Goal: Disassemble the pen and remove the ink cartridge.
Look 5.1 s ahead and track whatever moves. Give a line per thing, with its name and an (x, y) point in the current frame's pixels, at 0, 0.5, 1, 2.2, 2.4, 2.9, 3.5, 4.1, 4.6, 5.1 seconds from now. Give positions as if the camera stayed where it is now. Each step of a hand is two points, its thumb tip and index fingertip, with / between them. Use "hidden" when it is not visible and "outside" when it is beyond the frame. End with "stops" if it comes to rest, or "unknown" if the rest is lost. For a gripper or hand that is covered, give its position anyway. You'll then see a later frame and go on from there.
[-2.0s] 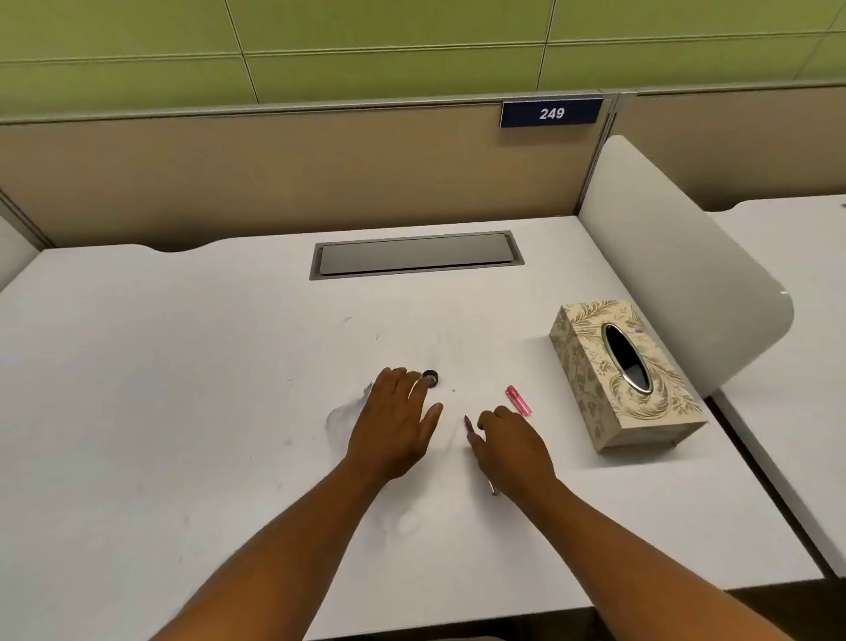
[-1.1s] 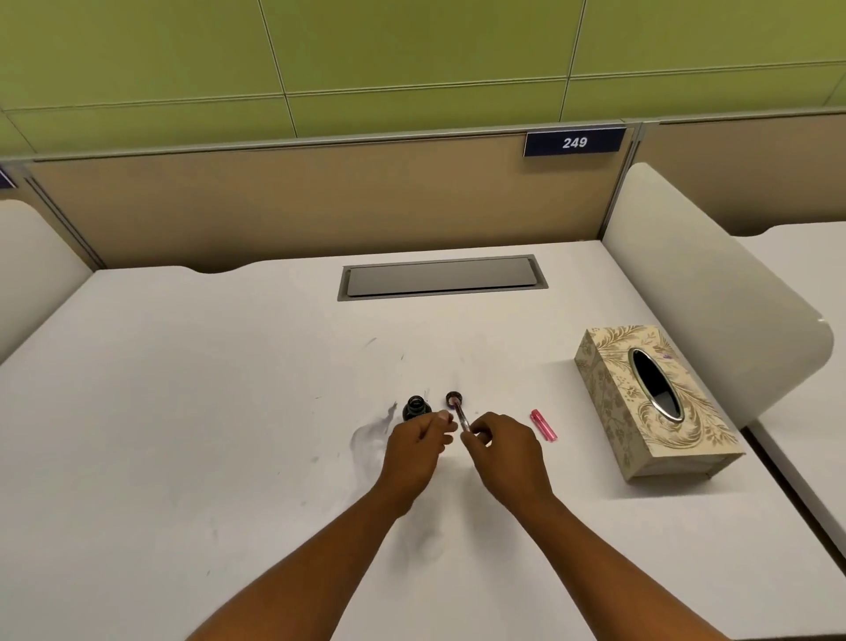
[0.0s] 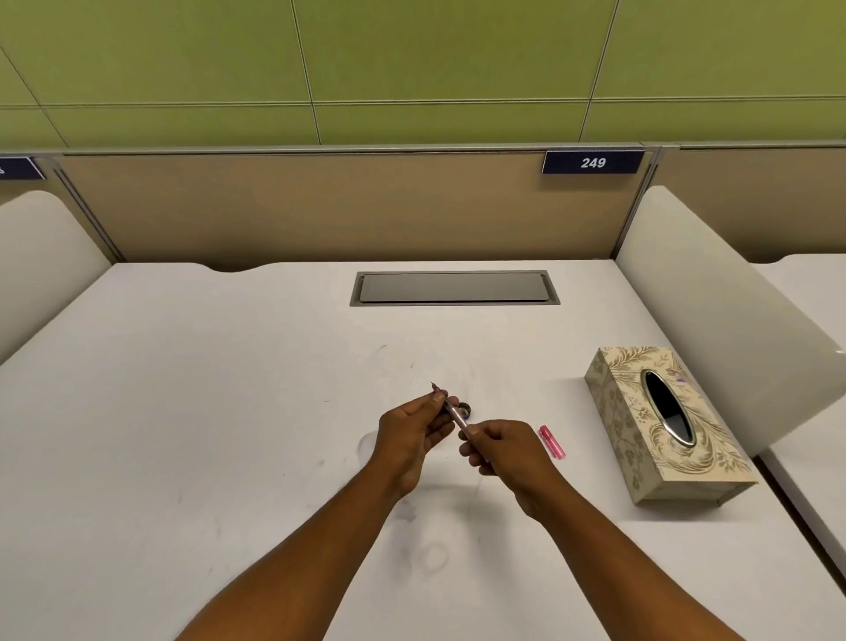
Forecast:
pen nib section with red-tipped ink cartridge: (443, 399) (446, 394) (446, 398) (447, 398) (446, 399) (446, 403) (439, 414) (439, 432) (439, 451) (442, 452)
silver pen barrel: (461, 423) (466, 419) (467, 426) (475, 437) (474, 438) (475, 444) (471, 451) (491, 463) (502, 467) (504, 468)
left hand: (443, 396)/(456, 399) (445, 391)/(457, 396) (445, 396)/(455, 401) (446, 392)/(458, 398) (445, 393)/(458, 400) (444, 399)/(456, 403) (432, 403)/(441, 409) (422, 409)/(432, 413) (423, 422)/(431, 426) (427, 424)/(435, 427)
right hand: (470, 428)/(459, 440) (470, 415)/(461, 438) (465, 428)/(470, 431) (461, 417)/(462, 432) (460, 425)/(463, 434) (461, 419)/(465, 435) (461, 449)/(461, 463) (490, 463)/(493, 472) (498, 464)/(503, 475) (500, 463)/(507, 476)

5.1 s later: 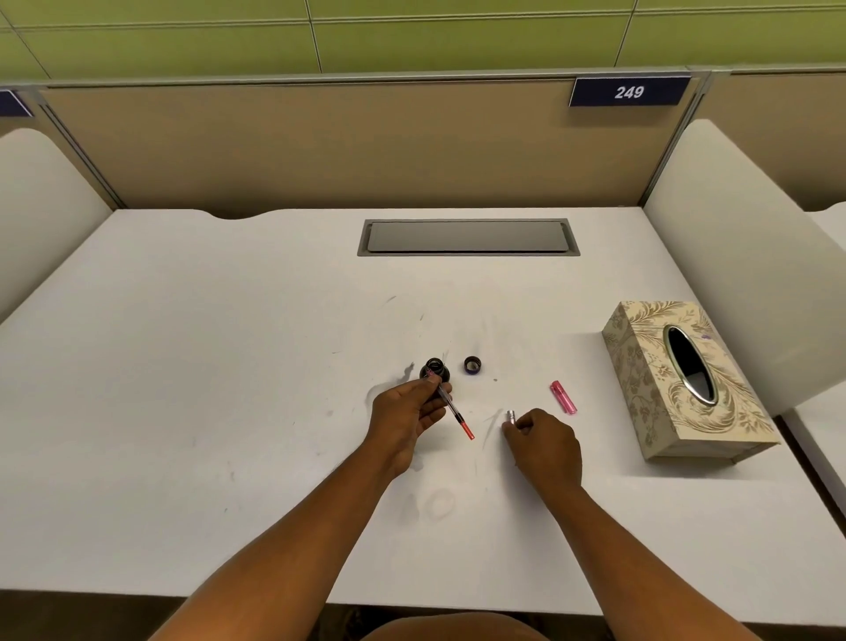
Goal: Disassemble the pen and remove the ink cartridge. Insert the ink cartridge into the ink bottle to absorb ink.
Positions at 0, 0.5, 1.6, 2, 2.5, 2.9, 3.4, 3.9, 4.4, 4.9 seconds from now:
pen nib section with red-tipped ink cartridge: (451, 406) (444, 402) (452, 348) (456, 349) (445, 350) (446, 350) (433, 349) stops
left hand: (436, 378)/(444, 381) (429, 373)/(438, 378) (404, 353)/(417, 361) (413, 349)/(414, 344) (420, 357)/(431, 345) (417, 352)/(429, 338) (429, 353)/(441, 346) stops
right hand: (509, 417)/(516, 430) (509, 415)/(519, 427) (478, 360)/(475, 364) (480, 352)/(476, 355) (462, 335)/(458, 339) (466, 333)/(461, 335) (443, 326)/(439, 327) (444, 325)/(442, 335) (440, 328)/(437, 338) (437, 325)/(445, 338)

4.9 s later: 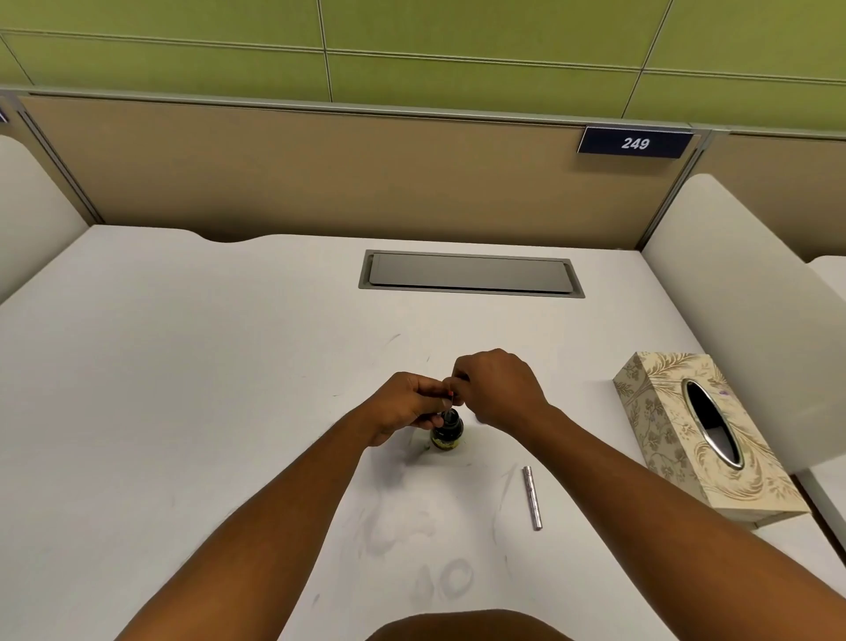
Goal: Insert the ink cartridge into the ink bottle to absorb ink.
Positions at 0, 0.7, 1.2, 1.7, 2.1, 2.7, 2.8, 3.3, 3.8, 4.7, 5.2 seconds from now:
right hand: (457, 375)/(464, 389) (458, 372)/(466, 388) (462, 370)/(464, 383) (453, 371)/(461, 381) (458, 366)/(462, 378) (452, 362)/(456, 361) (456, 360)/(452, 357) (454, 364)/(460, 368) (453, 363)/(460, 371) (450, 364)/(456, 366) (453, 367)/(460, 373)

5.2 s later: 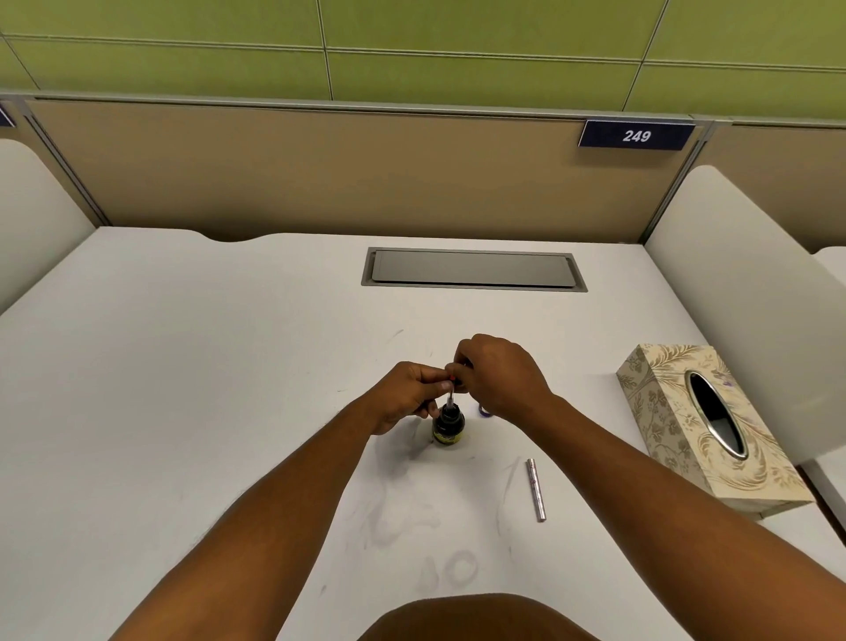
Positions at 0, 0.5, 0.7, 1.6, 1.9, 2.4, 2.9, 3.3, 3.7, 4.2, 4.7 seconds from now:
right hand: (455, 360)/(462, 367) (454, 363)/(456, 369) (453, 362)/(457, 369) (458, 370)/(454, 372) (454, 368)/(454, 365) (455, 369)/(464, 374) (456, 372)/(465, 380) (464, 379)/(458, 378) (468, 381)/(452, 367) (466, 382)/(451, 368) (459, 374)/(456, 368)

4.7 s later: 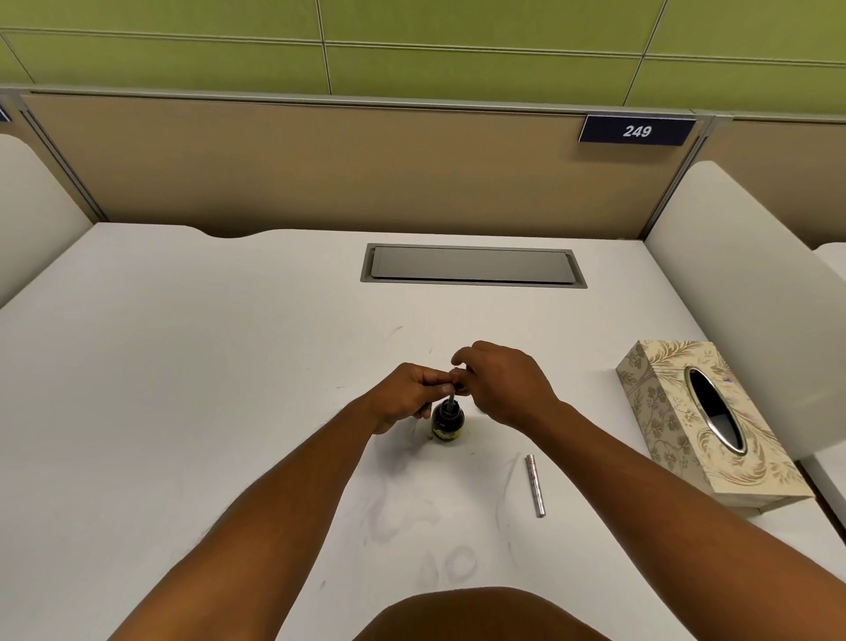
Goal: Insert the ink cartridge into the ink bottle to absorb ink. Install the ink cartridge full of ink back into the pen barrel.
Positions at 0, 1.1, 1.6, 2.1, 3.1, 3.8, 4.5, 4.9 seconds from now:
pen nib section with red-tipped ink cartridge: (452, 391) (453, 393) (459, 387) (472, 388) (497, 391) (509, 389) (510, 402) (509, 407)
left hand: (448, 386)/(461, 380) (448, 387)/(462, 380) (444, 376)/(457, 368) (429, 369)/(440, 365) (434, 401)/(447, 400) (503, 385)/(513, 383) (500, 393)/(512, 394) (500, 397)/(511, 400)
right hand: (459, 370)/(455, 364) (460, 376)/(454, 367) (473, 361)/(468, 364) (500, 365)/(492, 365) (541, 386)/(533, 383) (541, 419)/(546, 412) (573, 469)/(564, 468) (539, 478)/(549, 486)

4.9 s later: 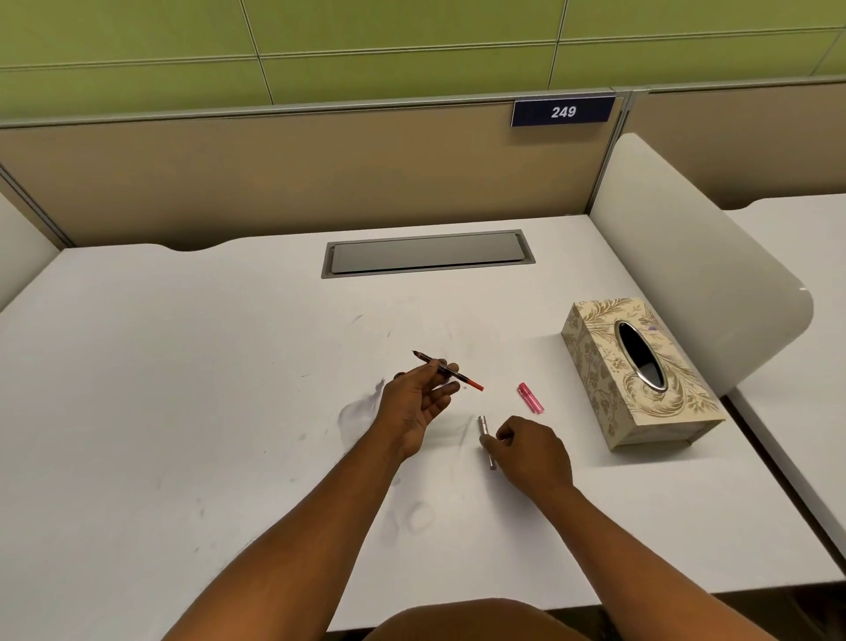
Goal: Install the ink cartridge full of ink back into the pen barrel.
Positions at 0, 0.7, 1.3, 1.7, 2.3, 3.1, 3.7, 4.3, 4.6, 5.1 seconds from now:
pen nib section with red-tipped ink cartridge: (448, 370) (437, 366) (425, 362) (418, 357) (422, 357) (417, 355) (419, 355) (428, 358) stops
silver pen barrel: (486, 441) (491, 398) (488, 382) (475, 380) (463, 374) (456, 374) (477, 378) (481, 402) (480, 404) (479, 395)
left hand: (439, 362)/(449, 364) (429, 357)/(438, 360) (415, 355)/(424, 356) (424, 357)/(434, 357) (429, 356)/(440, 359) (420, 354)/(428, 357) (401, 347)/(410, 349) (411, 351)/(421, 355) stops
right hand: (486, 434)/(497, 441) (501, 404)/(502, 404) (498, 385)/(500, 385) (483, 384)/(485, 382) (470, 375)/(470, 376) (466, 374)/(466, 375) (490, 380)/(489, 387) (491, 410)/(491, 413) (487, 411)/(488, 415) (486, 398)/(487, 398)

